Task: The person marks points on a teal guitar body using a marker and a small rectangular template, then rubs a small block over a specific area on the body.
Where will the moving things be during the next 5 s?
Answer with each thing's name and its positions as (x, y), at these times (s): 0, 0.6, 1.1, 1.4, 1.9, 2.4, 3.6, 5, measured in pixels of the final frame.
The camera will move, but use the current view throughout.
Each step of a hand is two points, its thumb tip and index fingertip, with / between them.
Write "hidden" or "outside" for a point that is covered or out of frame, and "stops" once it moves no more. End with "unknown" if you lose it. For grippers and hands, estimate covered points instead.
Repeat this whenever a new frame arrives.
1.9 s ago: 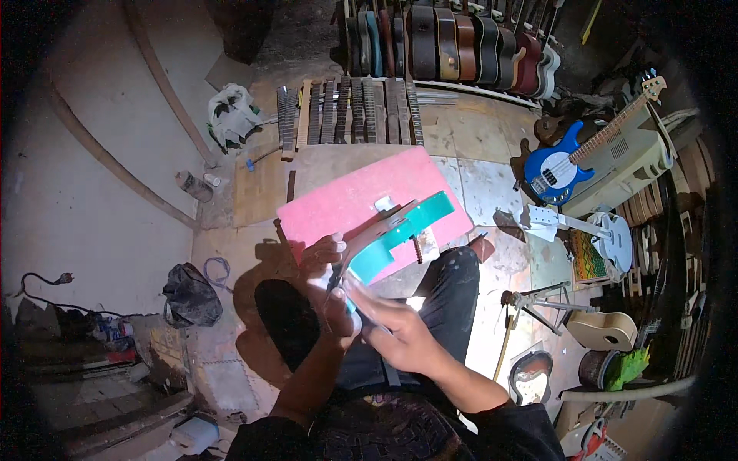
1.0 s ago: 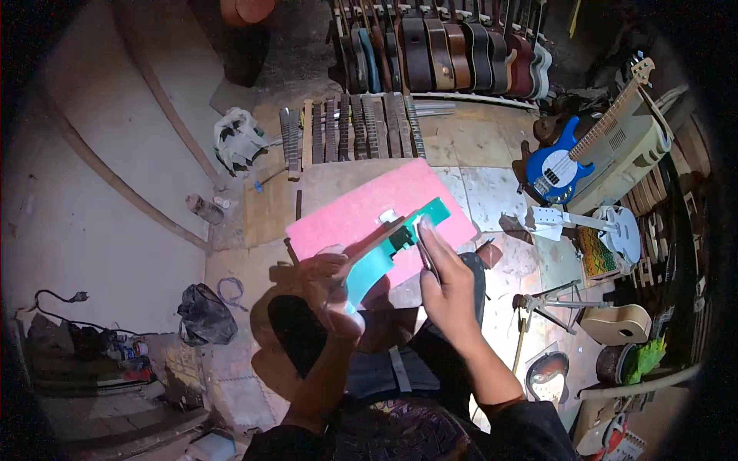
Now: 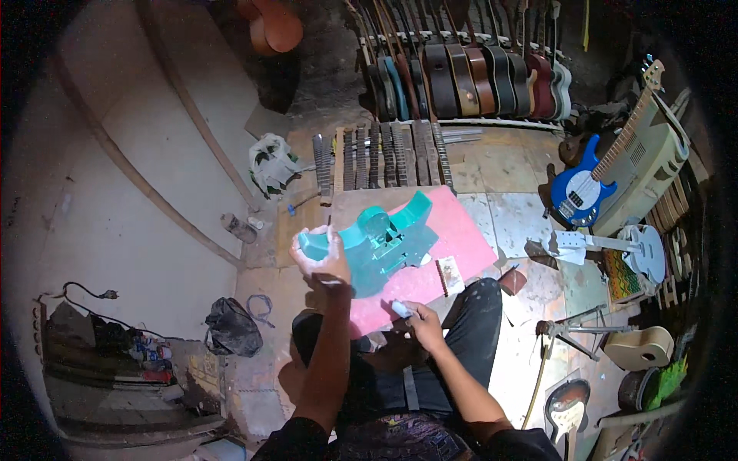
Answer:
teal guitar body: (374, 248) (381, 257) (387, 270) (376, 281) (374, 279) (378, 279) stops
small white sanding block: (401, 309) (393, 315) (382, 306) (394, 304) (399, 311) (397, 332) (402, 327) (405, 327)
left hand: (327, 230)/(303, 232) (315, 264)/(319, 267) (339, 319)/(356, 303) (355, 335)/(374, 316) (323, 359)/(368, 315) (329, 369)/(371, 323) (336, 360)/(377, 328) (338, 366)/(377, 330)
right hand: (408, 322)/(399, 305) (400, 331)/(390, 310) (389, 330)/(384, 294) (398, 327)/(394, 295) (407, 331)/(399, 307) (404, 336)/(391, 314) (409, 339)/(394, 320) (408, 342)/(394, 323)

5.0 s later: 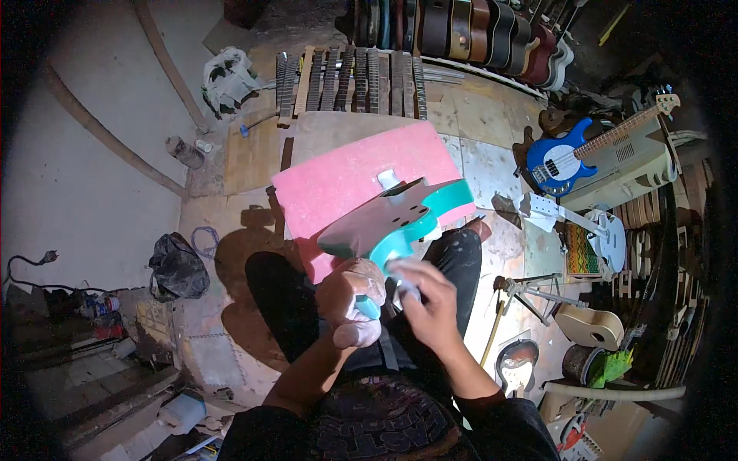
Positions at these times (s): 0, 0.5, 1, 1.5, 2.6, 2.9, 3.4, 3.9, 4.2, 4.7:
small white sanding block: (401, 282) (397, 293) (407, 256) (410, 246) (440, 221) (437, 222) (441, 233) (425, 243) (412, 243) (417, 238)
left hand: (335, 343)/(374, 288) (335, 342)/(372, 285) (369, 338)/(377, 291) (383, 343)/(386, 293) (383, 339)/(378, 299) (373, 343)/(374, 301) (375, 352)/(375, 307) (384, 349)/(380, 303) (382, 346)/(379, 301) (400, 340)/(387, 300)
right hand: (403, 300)/(389, 277) (404, 297)/(389, 273) (423, 289)/(413, 246) (416, 286)/(404, 246) (445, 255)/(436, 213) (446, 254)/(434, 216) (452, 257)/(435, 218) (450, 256)/(425, 226) (443, 258)/(419, 228) (442, 265)/(417, 234)

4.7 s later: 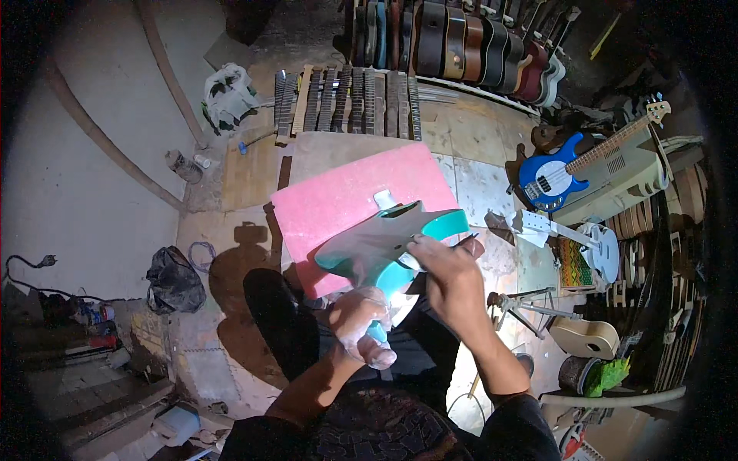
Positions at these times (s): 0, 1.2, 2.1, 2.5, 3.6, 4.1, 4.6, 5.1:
small white sanding block: (411, 257) (401, 267) (420, 249) (432, 242) (431, 238) (428, 247) (418, 255) (403, 254)
left hand: (394, 352)/(382, 316) (383, 352)/(379, 304) (373, 345)/(371, 305) (376, 349)/(375, 306) (375, 363)/(373, 315) (382, 367)/(375, 316) (382, 364)/(374, 311) (369, 344)/(370, 299)
right hand: (434, 282)/(411, 254) (427, 283)/(409, 253) (433, 277)/(428, 237) (437, 268)/(434, 232) (435, 272)/(432, 232) (435, 283)/(432, 238) (430, 289)/(425, 242) (425, 286)/(414, 241)

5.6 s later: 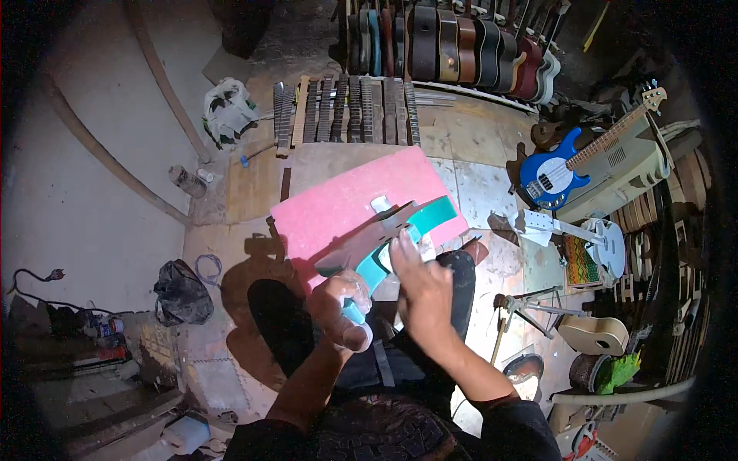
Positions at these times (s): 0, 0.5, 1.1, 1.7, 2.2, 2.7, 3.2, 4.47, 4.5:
teal guitar body: (378, 245) (372, 249) (378, 235) (352, 223) (366, 219) (362, 225) stops
small white sanding block: (389, 256) (380, 261) (444, 242) (454, 290) (451, 298) (425, 233) (399, 211) stops
left hand: (351, 347)/(355, 297) (350, 348)/(355, 300) (349, 247)/(333, 249) (308, 161)/(307, 160) (344, 145)/(329, 152) (347, 150)/(333, 161) (357, 156)/(341, 159) stops
right hand: (406, 290)/(390, 253) (403, 290)/(385, 252) (459, 273)/(436, 234) (475, 301)/(475, 290) (471, 274)/(462, 260) (416, 229)/(422, 204) (381, 214)/(389, 212) (379, 222)/(382, 210) (378, 220)/(382, 208)

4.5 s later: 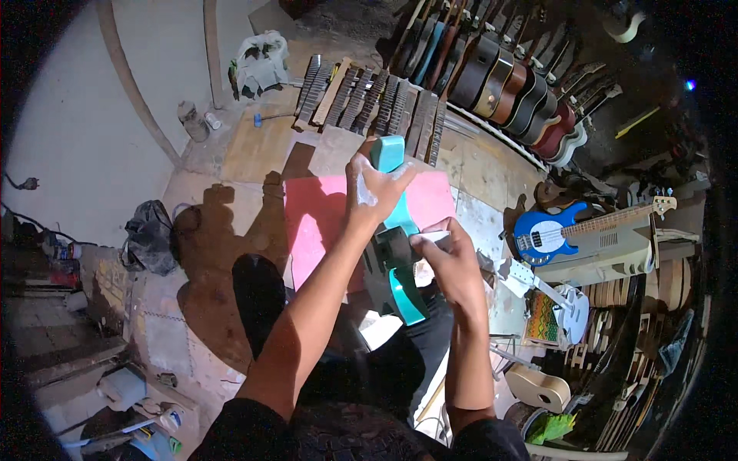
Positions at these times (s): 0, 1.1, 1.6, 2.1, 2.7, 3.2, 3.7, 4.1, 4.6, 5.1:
small white sanding block: (434, 239) (419, 215) (419, 212) (427, 223) (428, 233) (431, 250) (424, 232) (428, 255) (425, 225) (434, 235)
right hand: (415, 237)/(420, 225) (402, 219)/(409, 211) (404, 218)/(410, 214) (408, 221)/(415, 220) (411, 233)/(422, 233) (413, 241)/(425, 243) (408, 229)/(422, 233) (411, 241)/(423, 246) (411, 228)/(422, 231) (418, 229)/(425, 234)

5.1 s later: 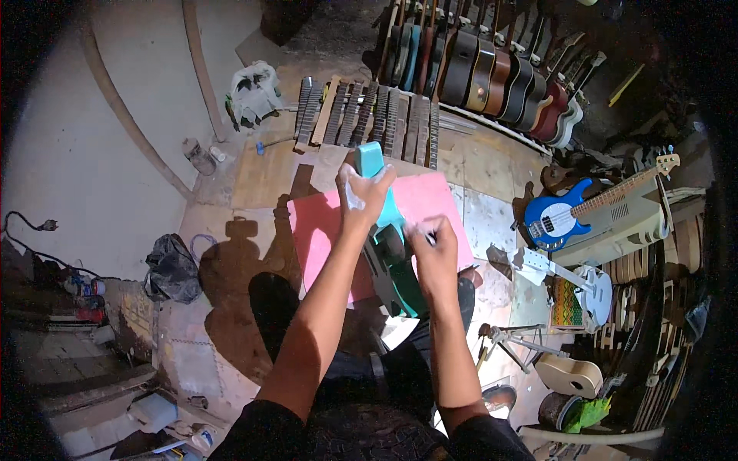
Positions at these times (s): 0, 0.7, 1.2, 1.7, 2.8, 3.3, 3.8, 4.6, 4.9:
teal guitar body: (389, 240) (384, 238) (389, 239) (388, 242) (409, 267) (418, 273) (414, 272) (411, 267) (411, 267)
small white sanding block: (423, 234) (412, 231) (417, 230) (417, 229) (441, 255) (447, 275) (441, 281) (445, 269) (438, 283)
left hand: (388, 170)/(372, 168) (385, 168)/(370, 168) (388, 168)/(374, 169) (389, 171)/(372, 167) (437, 302)/(425, 290) (443, 311)/(432, 301) (438, 310)/(427, 301) (432, 313)/(421, 298) (428, 313)/(418, 299)
right hand: (407, 230)/(415, 234) (399, 233)/(412, 233) (401, 229)/(411, 229) (399, 225)/(407, 223) (430, 255)/(446, 258) (433, 265)/(449, 268) (431, 268)/(445, 272) (433, 262)/(448, 270) (426, 271)/(442, 274)

